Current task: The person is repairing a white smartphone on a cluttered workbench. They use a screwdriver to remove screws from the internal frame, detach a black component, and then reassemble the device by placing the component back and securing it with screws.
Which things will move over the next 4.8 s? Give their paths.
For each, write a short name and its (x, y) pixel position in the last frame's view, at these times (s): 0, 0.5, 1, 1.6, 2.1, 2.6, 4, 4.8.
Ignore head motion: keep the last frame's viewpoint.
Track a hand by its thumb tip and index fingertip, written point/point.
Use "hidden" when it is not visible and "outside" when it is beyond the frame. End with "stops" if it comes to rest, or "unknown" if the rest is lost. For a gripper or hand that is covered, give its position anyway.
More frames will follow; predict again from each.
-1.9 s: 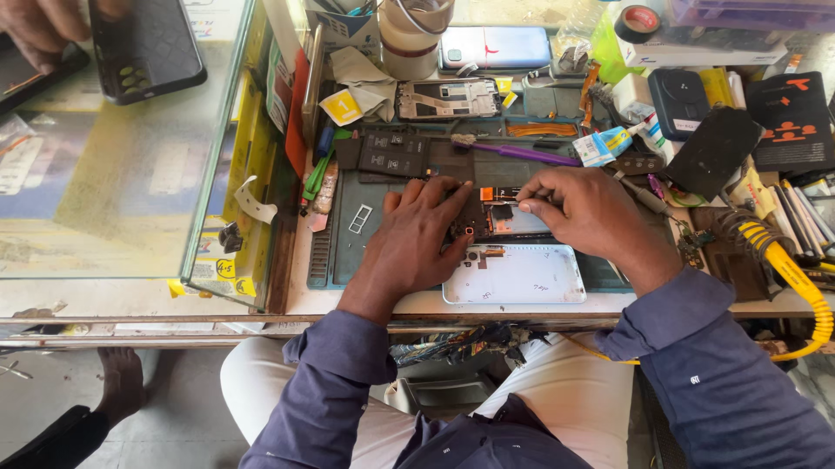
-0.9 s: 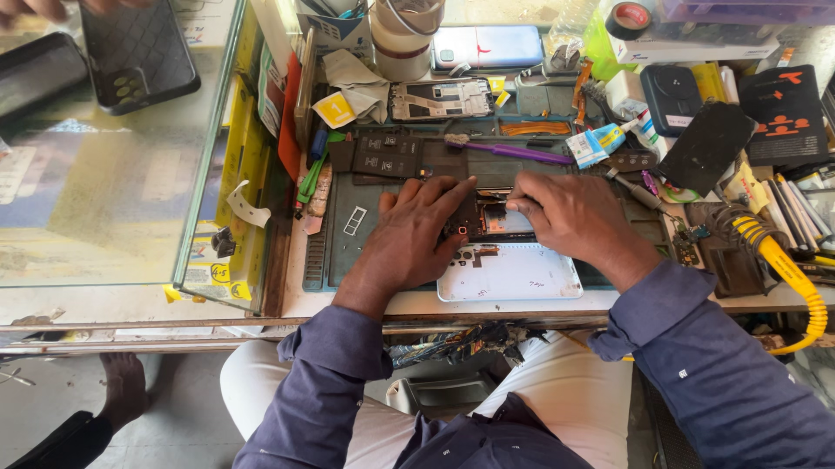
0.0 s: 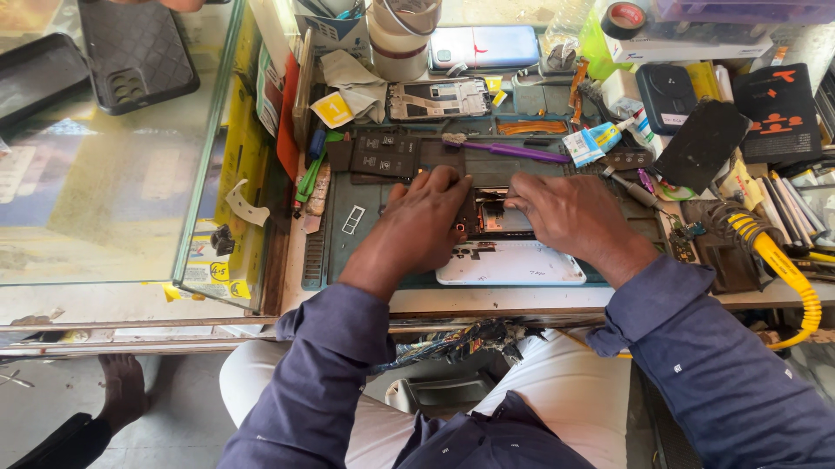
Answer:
small precision screwdriver: (505, 197) (507, 197) (511, 194) (509, 198) (509, 197) (557, 223) (525, 167) (511, 162)
left hand: (456, 235)/(467, 177) (449, 224)/(466, 187) (455, 219)/(464, 190) (457, 216)/(466, 189) (457, 222)/(458, 189) (462, 235)/(458, 183) (452, 242)/(476, 169) (450, 233)/(463, 192)
right hand: (510, 202)/(525, 194) (522, 204)/(522, 188) (515, 202)/(529, 189) (511, 204)/(526, 192) (514, 204)/(529, 191) (543, 232)/(553, 217) (521, 171)/(529, 162) (507, 180)/(520, 163)

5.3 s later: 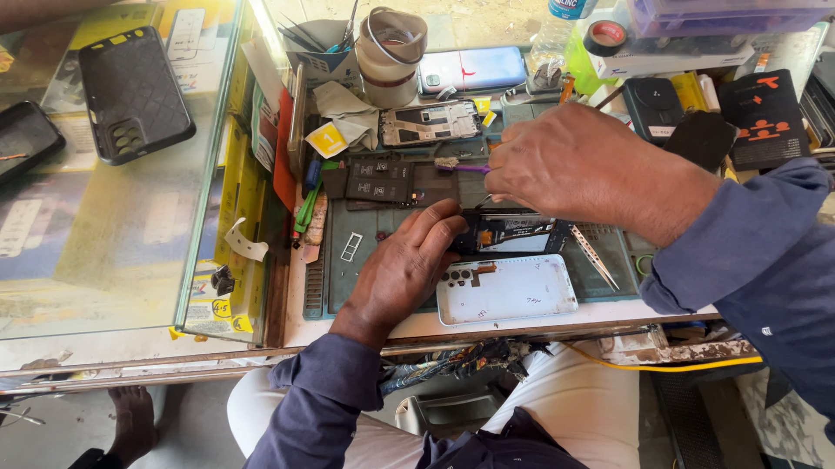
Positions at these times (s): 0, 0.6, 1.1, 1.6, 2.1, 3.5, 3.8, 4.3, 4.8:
opened smartphone body: (506, 233) (506, 231) (503, 228) (502, 227) (497, 227) stops
black motherboard cover frame: (465, 234) (465, 234) (459, 228) (459, 226) (449, 225) (418, 220) (428, 239) (425, 230) (421, 240)
small precision screwdriver: (528, 167) (511, 180) (538, 176) (532, 203) (515, 207) (492, 214) stops
left hand: (451, 259)/(460, 225) (454, 256)/(462, 223) (454, 258)/(461, 205) (459, 267)/(456, 189) (427, 221)/(432, 183) (392, 211)/(393, 181) (400, 229)/(415, 204) (389, 222)/(400, 196) (393, 225)/(408, 201)
right hand: (502, 200)/(511, 187) (498, 213)/(516, 206) (522, 210)/(540, 174) (519, 232)/(520, 197) (506, 222)/(496, 189) (476, 225)/(477, 215) (477, 224)/(477, 214) (497, 227)/(467, 220) (484, 243)/(475, 211)

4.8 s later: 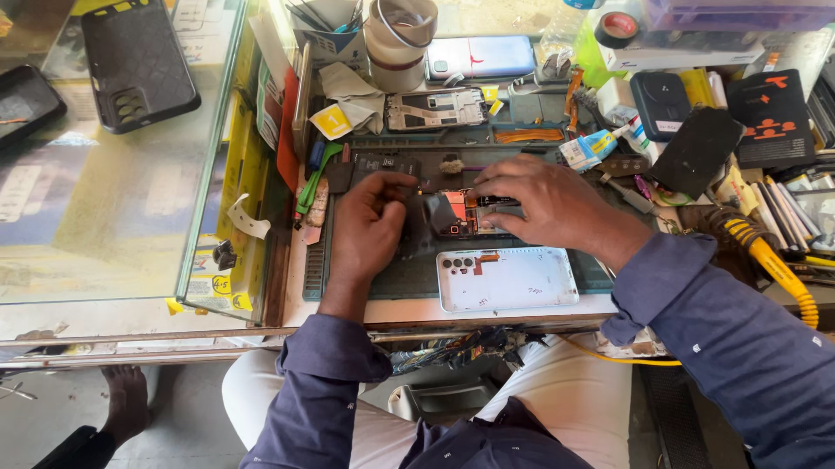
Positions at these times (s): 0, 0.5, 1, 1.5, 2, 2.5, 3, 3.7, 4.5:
black motherboard cover frame: (421, 223) (423, 230) (427, 240) (415, 218) (414, 217) (422, 223) (441, 262) (447, 262) (430, 228)
small precision screwdriver: (496, 201) (496, 201) (489, 193) (488, 194) (512, 190) (533, 177) (542, 169) (485, 164) (498, 186)
left hand: (394, 206)/(411, 183) (398, 207)/(418, 191) (407, 208)/(424, 195) (383, 202)/(402, 171) (379, 203)/(397, 174) (384, 207)/(405, 178) (431, 223)/(447, 207) (438, 229)/(450, 214) (399, 200)/(421, 170)
right hand: (485, 227)/(477, 195) (490, 245)/(480, 199) (501, 242)/(485, 209) (489, 247)/(483, 200) (509, 205)/(490, 182) (527, 186)/(512, 178) (524, 190)/(531, 183) (481, 193)/(490, 182) (476, 197)/(480, 186)

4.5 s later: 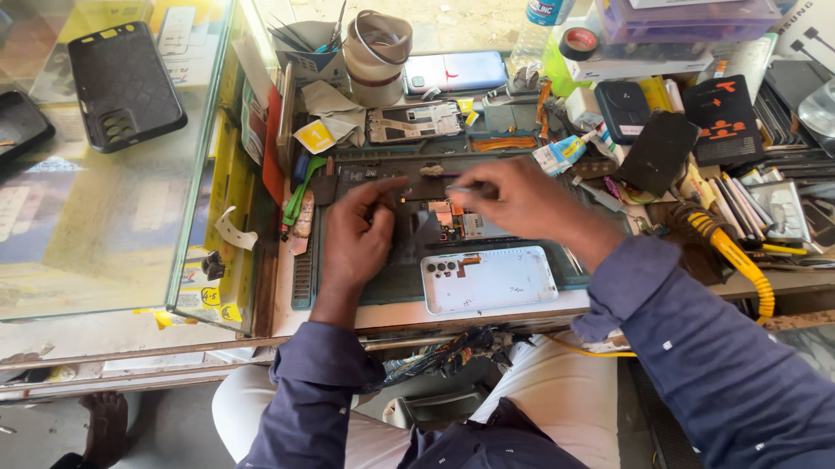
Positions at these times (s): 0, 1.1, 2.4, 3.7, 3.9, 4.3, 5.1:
white phone back cover: (488, 280) (488, 280) (488, 280) (487, 262) (487, 255) (490, 277) (487, 275)
black motherboard cover frame: (412, 232) (441, 217) (442, 212) (404, 209) (402, 206) (401, 210) (401, 217)
small precision screwdriver: (475, 190) (474, 174) (473, 178) (524, 266) (522, 250) (509, 280) (488, 237)
left hand: (381, 207)/(401, 178) (411, 241)/(411, 217) (434, 237)/(421, 186) (420, 236)/(379, 180) (419, 234)/(376, 179) (414, 238)/(381, 183) (413, 238)/(388, 192)
right hand: (455, 201)/(458, 191) (453, 201)/(449, 185) (459, 195)/(454, 182) (505, 284)/(505, 265) (502, 271)/(501, 253) (502, 318)/(494, 278) (473, 251)/(480, 241)

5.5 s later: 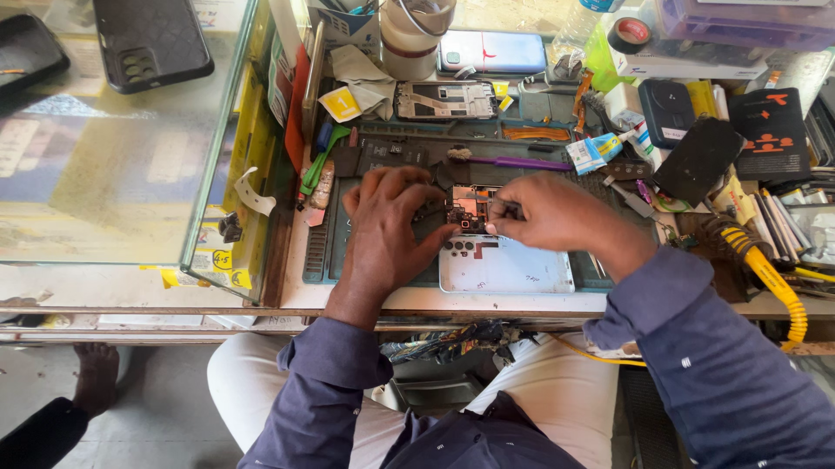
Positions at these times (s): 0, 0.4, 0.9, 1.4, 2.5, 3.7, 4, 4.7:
black motherboard cover frame: (431, 189) (413, 181) (413, 181) (413, 181) (413, 181) (471, 150) (475, 206) (470, 208)
small precision screwdriver: (506, 208) (517, 194) (502, 191) (495, 191) (495, 181) (488, 129) (485, 185) (481, 189)
left hand: (452, 237)/(438, 198) (458, 260)/(452, 234) (458, 259)/(451, 236) (459, 259)/(450, 236) (458, 259)/(450, 234) (338, 169)/(358, 166) (377, 174)/(383, 175) (446, 224)/(445, 206)
right hand: (495, 229)/(502, 219) (493, 226)/(500, 224) (494, 226)/(509, 220) (497, 225)/(512, 221) (491, 220)/(504, 214) (472, 193)/(462, 138) (475, 232)/(470, 183) (471, 231)/(478, 188)

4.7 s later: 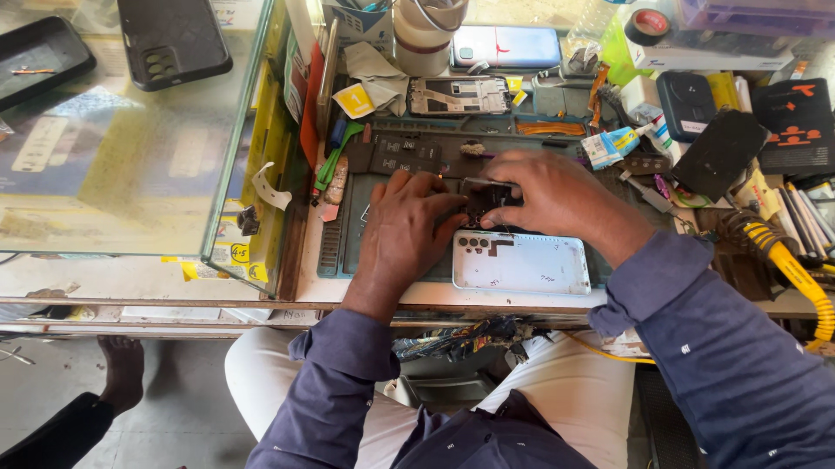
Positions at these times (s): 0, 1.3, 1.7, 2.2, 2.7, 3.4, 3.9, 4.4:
small precision screwdriver: (496, 184) (612, 191) (618, 204) (620, 208) (618, 206) (619, 205) (617, 206) (611, 202)
black triple camera lens piece: (412, 206) (412, 206) (412, 206) (416, 207) (473, 220) hidden hidden hidden
left hand: (461, 219)/(460, 201) (365, 214)/(364, 210) (392, 213)/(389, 206) (417, 208)/(409, 206) (481, 225)/(477, 216) (482, 229)/(480, 220) (489, 227)/(494, 218) (489, 228)/(476, 236)
right hand: (487, 226)/(493, 183) (599, 198)/(586, 173) (619, 219)/(603, 187) (616, 215)/(606, 187) stops

